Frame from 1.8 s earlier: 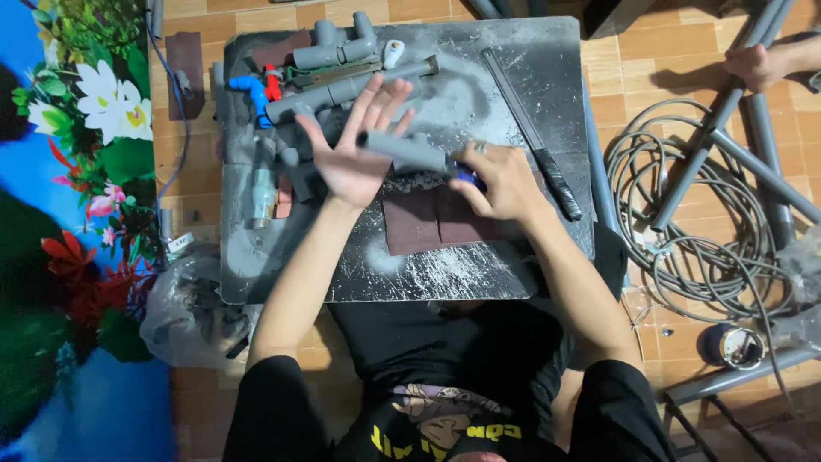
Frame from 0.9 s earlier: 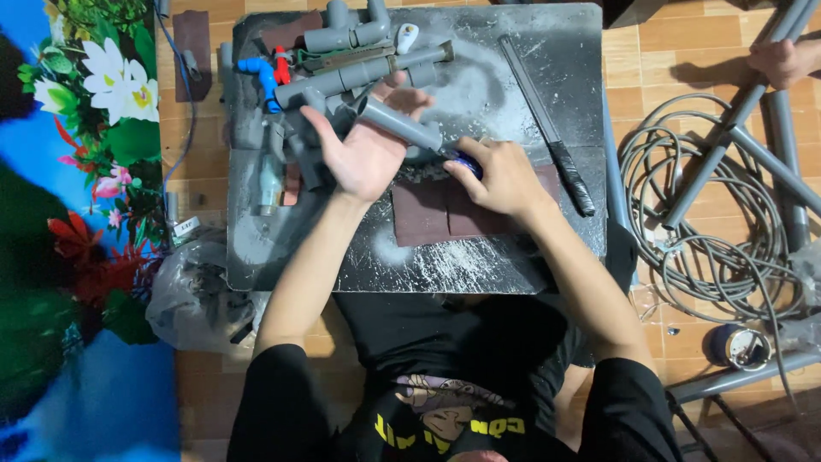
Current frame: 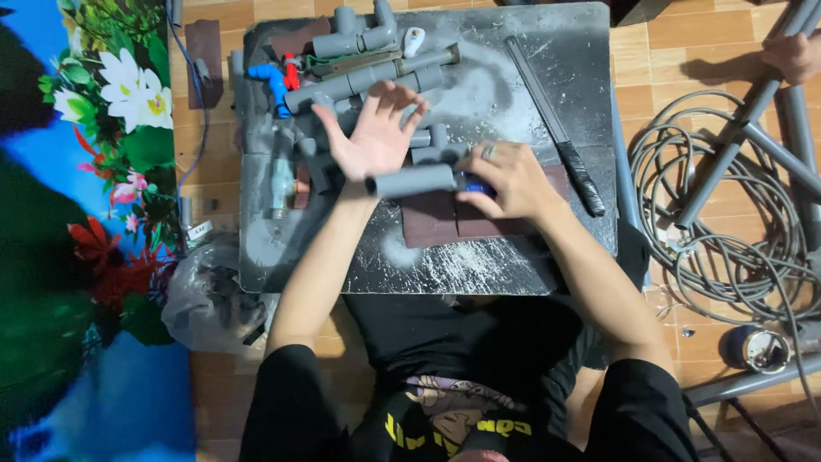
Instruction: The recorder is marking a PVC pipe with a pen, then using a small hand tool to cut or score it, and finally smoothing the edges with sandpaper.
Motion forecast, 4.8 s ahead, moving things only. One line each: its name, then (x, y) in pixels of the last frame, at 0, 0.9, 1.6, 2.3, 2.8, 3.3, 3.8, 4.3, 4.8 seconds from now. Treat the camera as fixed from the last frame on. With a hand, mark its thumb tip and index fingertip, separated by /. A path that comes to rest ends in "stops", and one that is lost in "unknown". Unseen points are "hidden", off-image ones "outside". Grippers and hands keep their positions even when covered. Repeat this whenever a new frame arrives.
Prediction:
short grey PVC pipe: (410, 181) (405, 140) (400, 164) (399, 150) (403, 216) (427, 113) (407, 107) (418, 110) (427, 115)
blue-handled flush cutters: (473, 186) (468, 170) (462, 180) (461, 176) (465, 204) (488, 154) (494, 150) stops
left hand: (309, 106)/(395, 91) (314, 103)/(384, 114) (314, 104)/(392, 110) (314, 105)/(392, 104) (312, 105)/(390, 106) (416, 114)/(419, 94) (398, 105)/(403, 94) (410, 112)/(413, 96) (422, 119)/(414, 78)
right hand: (457, 192)/(463, 156) (456, 171)/(474, 151) (449, 179)/(465, 156) (446, 172)/(469, 155) (444, 217)/(452, 180) (465, 157)/(487, 136) (477, 150)/(488, 120) (482, 144)/(489, 117) (479, 152)/(477, 127)

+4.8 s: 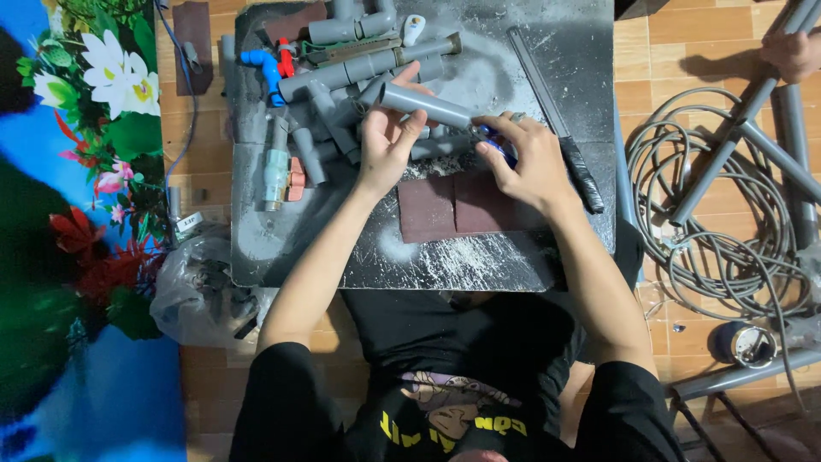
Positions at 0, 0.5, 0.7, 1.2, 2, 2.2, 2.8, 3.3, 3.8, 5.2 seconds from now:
short grey PVC pipe: (426, 107) (429, 169) (425, 111) (405, 134) (378, 171) (401, 123) (419, 154) (400, 151) (425, 107) (446, 124)
blue-handled flush cutters: (499, 145) (494, 174) (489, 143) (473, 160) (448, 182) (466, 157) (462, 181) (464, 174) (491, 141) (517, 134)
left hand: (421, 111)/(412, 66) (315, 90)/(397, 48) (311, 105)/(411, 68) (309, 97)/(416, 72) (310, 91)/(390, 95) (307, 89)/(380, 89) (298, 101)/(392, 64) (299, 93)/(391, 57) (376, 101)/(415, 82) (439, 140)/(428, 116)
right hand: (480, 145)/(478, 119) (474, 174)/(484, 147) (473, 161)/(483, 138) (453, 162)/(471, 139) (431, 183)/(444, 155) (432, 188)/(457, 166) (465, 190)/(461, 163) (447, 187)/(463, 157) (468, 146)/(491, 125) (485, 130)/(500, 109)

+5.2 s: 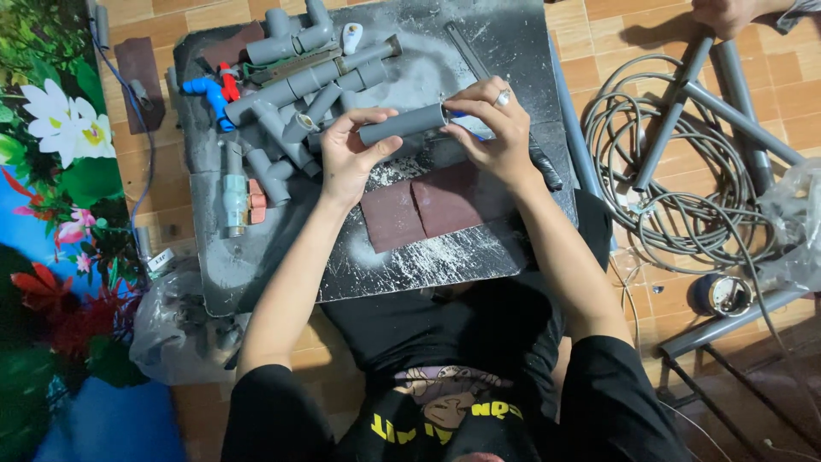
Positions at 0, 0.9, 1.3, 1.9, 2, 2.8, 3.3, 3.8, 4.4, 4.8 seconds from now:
short grey PVC pipe: (402, 124) (532, 152) (516, 156) (496, 158) (501, 150) (520, 148) (511, 173) (503, 195) (493, 196) (521, 189)
left hand: (398, 140)/(384, 118) (456, 208)/(461, 184) (449, 211)/(456, 182) (452, 212)/(457, 186) (454, 212)/(456, 185) (468, 220)/(454, 185) stops
right hand: (440, 126)/(451, 103) (505, 163)/(493, 127) (486, 173)/(489, 153) (463, 163)/(480, 168) (463, 146)/(484, 160) (502, 148)/(505, 145) (483, 172)/(495, 184) (480, 184)/(490, 192) (480, 170)/(485, 180) (488, 187)/(499, 197)

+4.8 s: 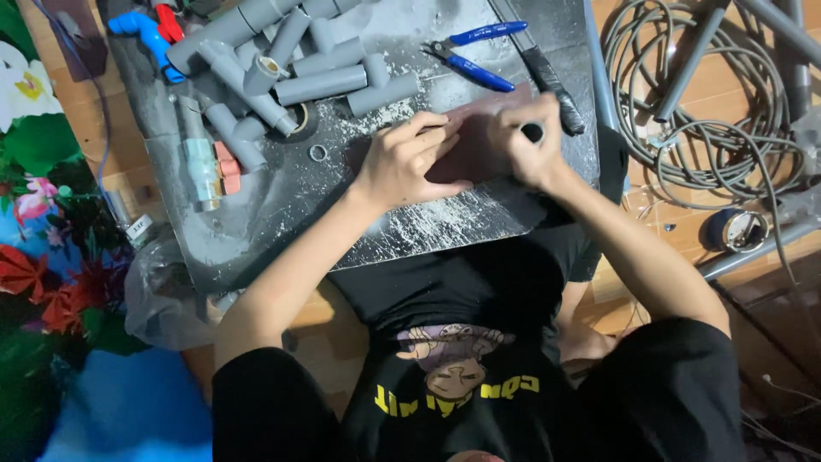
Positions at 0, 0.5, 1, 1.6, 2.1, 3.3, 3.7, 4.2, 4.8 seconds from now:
short grey PVC pipe: (530, 133) (510, 144) (540, 113) (539, 123) (502, 158) (513, 147) (525, 153) (518, 139) (509, 143)
right hand: (491, 133)/(504, 144) (487, 123)/(498, 141) (502, 116)/(514, 142) (499, 126)/(509, 138) (493, 133)/(491, 134) (490, 126)/(498, 136) (488, 155)/(503, 158) (501, 118)/(505, 122) (491, 120)/(500, 125)

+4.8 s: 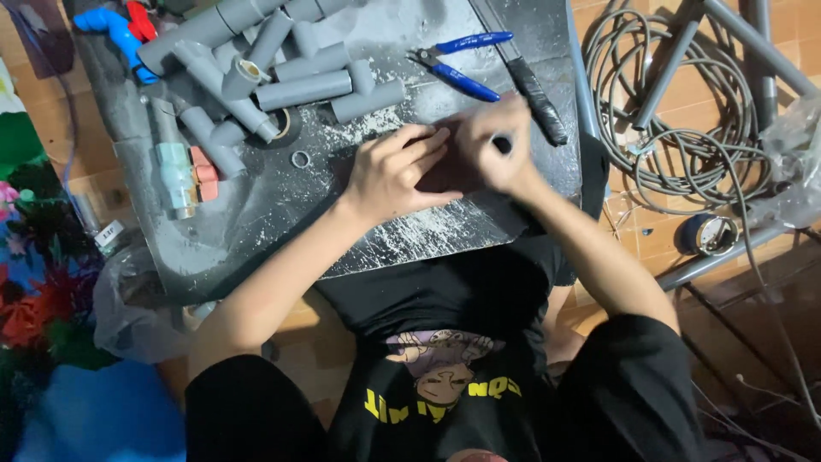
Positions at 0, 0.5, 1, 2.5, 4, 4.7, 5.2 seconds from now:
short grey PVC pipe: (500, 145) (535, 131) (506, 175) (460, 74) (450, 69) stops
left hand: (462, 192)/(442, 148) (460, 194)/(441, 152) (459, 195)/(446, 148) (401, 121)/(374, 58) (422, 137)/(398, 66) stops
right hand: (483, 122)/(492, 126) (492, 141)/(506, 150) (480, 164)/(487, 169) (468, 86)/(470, 58) (431, 91)/(442, 43) (442, 93)/(437, 39) (438, 85)/(439, 44)

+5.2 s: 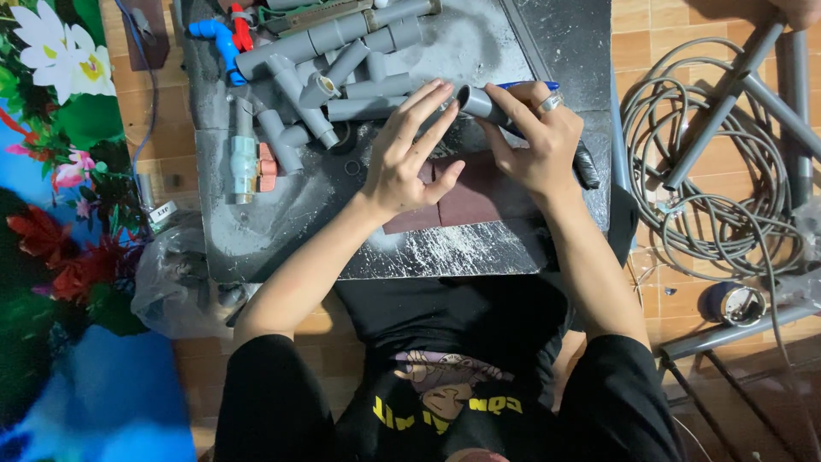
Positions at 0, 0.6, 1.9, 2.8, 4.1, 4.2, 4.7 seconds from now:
short grey PVC pipe: (495, 110) (496, 109) (529, 166) (518, 150) (504, 163) (520, 179) (516, 120)
left hand: (463, 159)/(456, 101) (464, 171)/(459, 110) (474, 208)/(465, 174) (473, 206)/(465, 173) (480, 199)/(473, 170) (479, 200)/(472, 172) (435, 144)/(450, 138)
right hand: (483, 120)/(490, 85) (489, 123)/(494, 90) (495, 166)/(509, 174) (492, 144)/(500, 157) (484, 158)/(488, 166) (493, 175)/(499, 180) (502, 112)/(513, 106)

